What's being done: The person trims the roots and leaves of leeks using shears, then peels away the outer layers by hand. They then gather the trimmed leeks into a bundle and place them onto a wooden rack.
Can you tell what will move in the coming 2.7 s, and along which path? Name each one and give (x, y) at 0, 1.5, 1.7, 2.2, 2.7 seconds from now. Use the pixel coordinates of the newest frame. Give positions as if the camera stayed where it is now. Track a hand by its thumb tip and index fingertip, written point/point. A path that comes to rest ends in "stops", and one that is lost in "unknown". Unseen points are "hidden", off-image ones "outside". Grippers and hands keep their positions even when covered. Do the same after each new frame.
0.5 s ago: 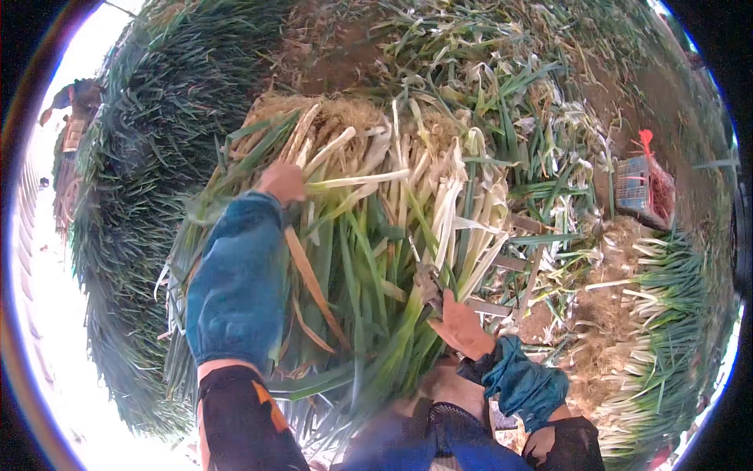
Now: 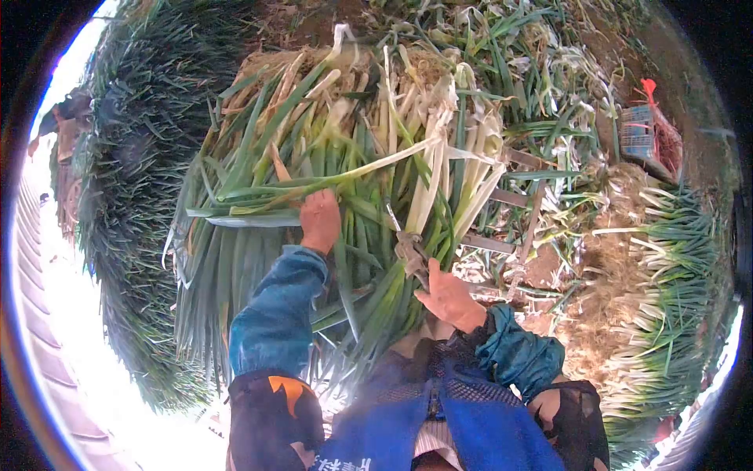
metal shears: (408, 250) (392, 277) (389, 271) (374, 226) (396, 241)
leek with white stalk and green leaves: (324, 183) (355, 239) (355, 243) (357, 264) (395, 221)
left hand: (333, 205)/(332, 200) (360, 251)/(352, 251) (357, 255)/(350, 256) (366, 274)/(357, 276) (409, 271)/(399, 272)
right hand: (417, 296)/(431, 264) (414, 313)/(422, 287) (410, 303)/(415, 280) (394, 256)/(401, 233) (429, 268)/(435, 238)

